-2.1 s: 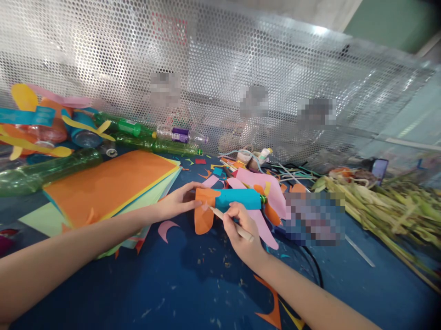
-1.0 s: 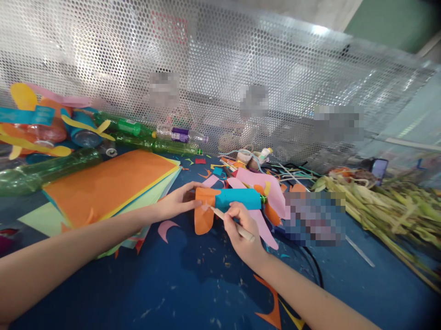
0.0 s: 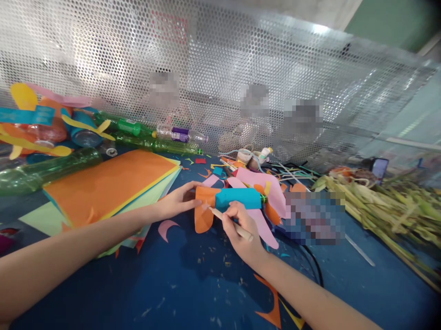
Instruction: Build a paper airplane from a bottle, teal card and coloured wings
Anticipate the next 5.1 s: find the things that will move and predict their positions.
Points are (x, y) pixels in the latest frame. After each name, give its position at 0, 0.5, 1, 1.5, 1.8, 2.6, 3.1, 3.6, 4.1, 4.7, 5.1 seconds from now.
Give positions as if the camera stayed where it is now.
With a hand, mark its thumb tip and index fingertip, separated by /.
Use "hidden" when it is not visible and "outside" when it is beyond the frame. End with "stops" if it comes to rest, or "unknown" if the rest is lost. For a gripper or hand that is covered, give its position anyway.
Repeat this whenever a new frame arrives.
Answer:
right hand: (225, 215)/(227, 223) (226, 214)/(230, 223) (226, 215)/(228, 223) (221, 222)/(224, 227) (220, 220)/(223, 226) (219, 221)/(221, 226) (218, 221)/(222, 227) (219, 220)/(223, 226) stops

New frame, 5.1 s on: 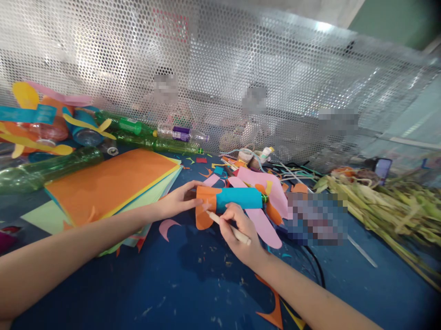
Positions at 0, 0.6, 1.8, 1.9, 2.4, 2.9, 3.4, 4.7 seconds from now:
cream marker pen: (229, 227) (231, 226) (230, 226) (230, 226) (232, 226) (231, 226) (232, 227) (254, 201)
right hand: (223, 219)/(225, 227) (226, 217)/(227, 225) (224, 217)/(226, 225) (224, 217)/(226, 225) (226, 217)/(228, 224) (225, 217)/(228, 224) (226, 219)/(228, 227) (241, 191)/(248, 202)

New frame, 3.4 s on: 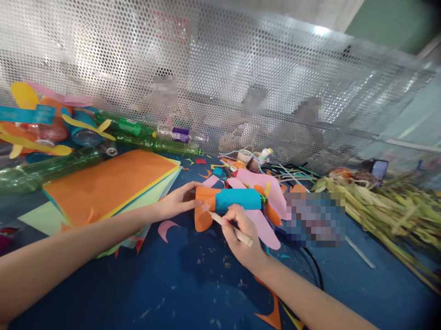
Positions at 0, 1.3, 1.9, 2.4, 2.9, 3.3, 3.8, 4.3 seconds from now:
cream marker pen: (231, 228) (253, 202) (249, 204) (248, 207) (253, 203) (260, 200) (259, 199) (256, 201)
right hand: (225, 221)/(227, 229) (240, 192)/(247, 203) (235, 195)/(243, 205) (234, 197)/(244, 208) (240, 192)/(248, 204) (249, 189)/(255, 204) (250, 188)/(257, 202) (244, 191)/(252, 204)

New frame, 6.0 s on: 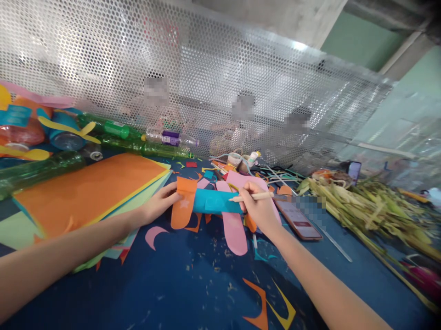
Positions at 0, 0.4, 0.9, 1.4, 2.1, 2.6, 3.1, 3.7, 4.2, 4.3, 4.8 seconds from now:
cream marker pen: (252, 197) (247, 199) (248, 200) (251, 196) (257, 192) (253, 195) (258, 192) (257, 195) (259, 194) (248, 199) (237, 206)
right hand: (239, 187)/(246, 199) (234, 190)/(242, 201) (237, 194)/(244, 202) (240, 187)/(246, 198) (247, 187)/(252, 197) (242, 190)/(249, 200) (249, 188)/(257, 198) (243, 185)/(247, 195) (248, 181)/(246, 195) (240, 187)/(238, 200) (226, 196)/(232, 206)

